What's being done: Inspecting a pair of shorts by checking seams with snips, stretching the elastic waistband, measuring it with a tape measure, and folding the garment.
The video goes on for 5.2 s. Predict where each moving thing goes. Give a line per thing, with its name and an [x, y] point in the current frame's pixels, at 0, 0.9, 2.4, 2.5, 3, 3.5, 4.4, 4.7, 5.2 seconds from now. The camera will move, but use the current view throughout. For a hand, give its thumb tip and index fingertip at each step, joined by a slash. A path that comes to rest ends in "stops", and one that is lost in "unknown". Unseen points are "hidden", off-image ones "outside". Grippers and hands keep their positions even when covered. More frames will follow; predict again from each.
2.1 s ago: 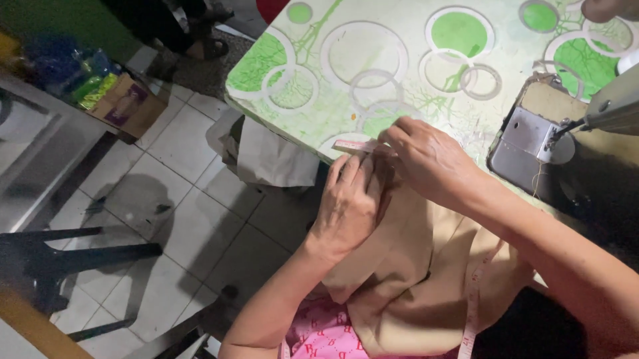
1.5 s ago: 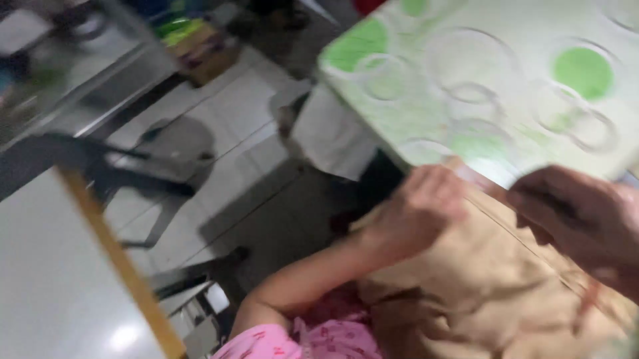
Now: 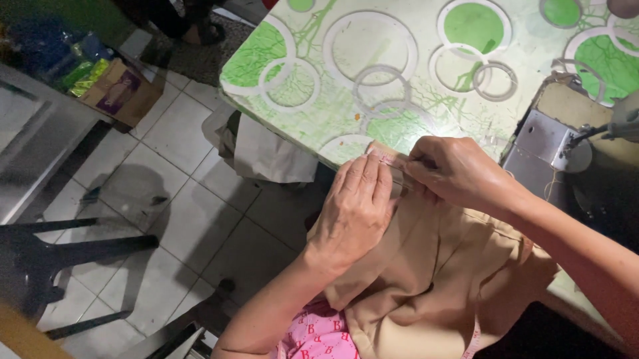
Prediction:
beige shorts: [434, 264] [423, 258] [419, 259] [420, 259] [423, 260] [418, 271] [424, 276] [419, 288] [419, 288]
pink and white tape measure: [404, 168] [545, 220] [522, 222] [523, 220] [511, 224] [532, 231] [579, 290] [555, 302] [486, 286]
left hand: [402, 193]/[384, 164] [409, 192]/[394, 162] [407, 190]/[396, 161] [408, 189]/[396, 161] [433, 183]/[435, 161] [531, 223]/[528, 225] [587, 295]/[577, 293] [562, 305]/[570, 300] [521, 324]/[535, 303]
right hand: [412, 169]/[416, 172] [559, 231]/[549, 240] [529, 237]/[535, 246] [532, 236]/[537, 245] [531, 236]/[536, 244] [531, 239]/[538, 246] [576, 281]/[570, 280] [571, 284]/[589, 294] [520, 238]/[538, 241]

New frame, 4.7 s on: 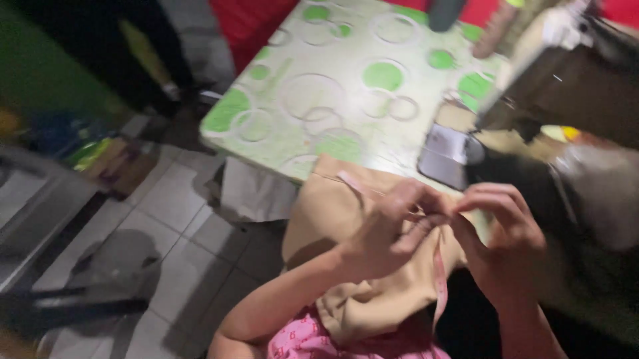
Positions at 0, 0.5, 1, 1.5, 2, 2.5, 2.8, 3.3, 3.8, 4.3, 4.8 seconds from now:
beige shorts: [364, 249] [364, 249] [364, 249] [364, 249] [364, 249] [372, 250] [367, 261] [356, 288] [338, 261] [350, 209] [375, 251]
pink and white tape measure: [439, 221] [414, 214] [428, 257] hidden hidden hidden hidden hidden hidden hidden hidden
left hand: [438, 218]/[442, 213] [408, 228]/[414, 213] [402, 297]/[407, 285] outside outside [386, 168]/[376, 169] [400, 217]/[389, 203] [343, 256]/[351, 221] [311, 222]/[313, 218] [329, 166]/[326, 167] [258, 179]/[299, 191]
right hand: [453, 212]/[459, 212] [429, 198]/[438, 196] [424, 268]/[427, 275] outside [477, 243]/[473, 238] [408, 209]/[402, 180] [413, 243]/[392, 236] [448, 349]/[394, 298] [483, 294]/[459, 286] [471, 211]/[417, 227] [492, 221]/[479, 213]

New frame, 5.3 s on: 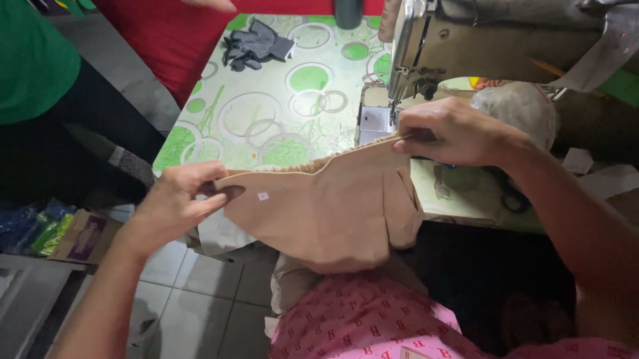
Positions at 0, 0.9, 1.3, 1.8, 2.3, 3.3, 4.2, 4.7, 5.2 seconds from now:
beige shorts: [329, 209] [320, 210] [314, 211] [322, 218] [324, 217] [343, 214] [338, 219] stops
left hand: [229, 193]/[225, 194] [307, 183]/[310, 179] [381, 242]/[338, 179] [303, 188]/[318, 173] [316, 196]/[324, 171] [350, 186]/[347, 175] [344, 184]/[353, 185] [345, 186]/[355, 184] [351, 184]/[346, 176]
right hand: [398, 148]/[410, 142] [371, 155]/[373, 139] [358, 201]/[351, 175] [358, 184]/[343, 179] [366, 191]/[352, 180] [384, 163]/[373, 147] [349, 170]/[347, 153] [354, 171]/[351, 160] [361, 174]/[358, 165]

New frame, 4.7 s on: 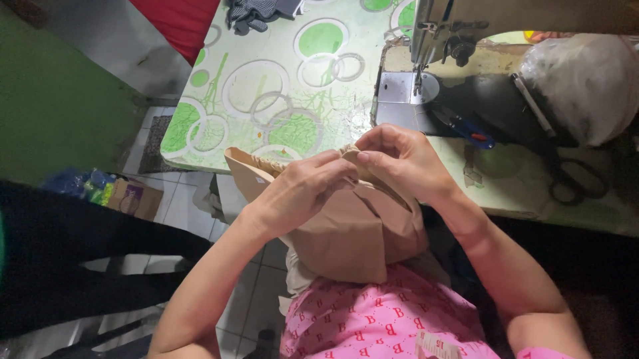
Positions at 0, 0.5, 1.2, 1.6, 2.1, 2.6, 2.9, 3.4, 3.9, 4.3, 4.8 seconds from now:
left hand: [344, 180]/[356, 179] [353, 176]/[347, 168] [357, 182]/[351, 159] [357, 189]/[363, 170] [355, 189]/[363, 170] [352, 186]/[357, 169] [357, 179]/[363, 169] [365, 157]/[367, 151] [360, 151]/[360, 147] [368, 151]/[366, 147] [368, 152]/[360, 152]
right hand: [359, 159]/[356, 146] [365, 164]/[362, 154] [370, 171]/[363, 157] [378, 209]/[378, 180] [370, 179]/[371, 170] [368, 181]/[371, 168] [368, 187]/[374, 166] [378, 170]/[385, 148] unknown

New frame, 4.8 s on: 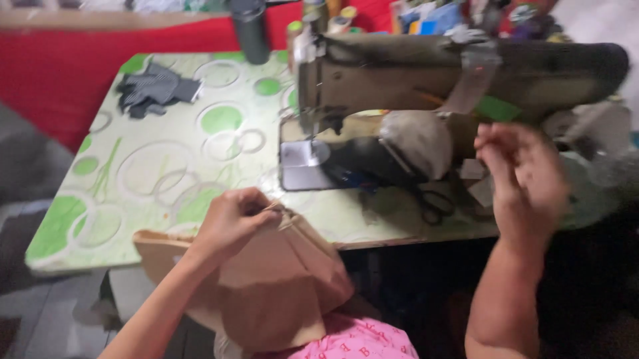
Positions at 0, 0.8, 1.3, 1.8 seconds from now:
beige shorts: [265, 279] [261, 279] [255, 279] [243, 287]
left hand: [277, 216]/[270, 217] [282, 218]/[280, 208] [283, 224]/[281, 215] [280, 223]/[279, 219]
right hand: [485, 145]/[494, 134] [482, 63]/[489, 59] [315, 232]/[315, 220] [292, 237]/[286, 232]

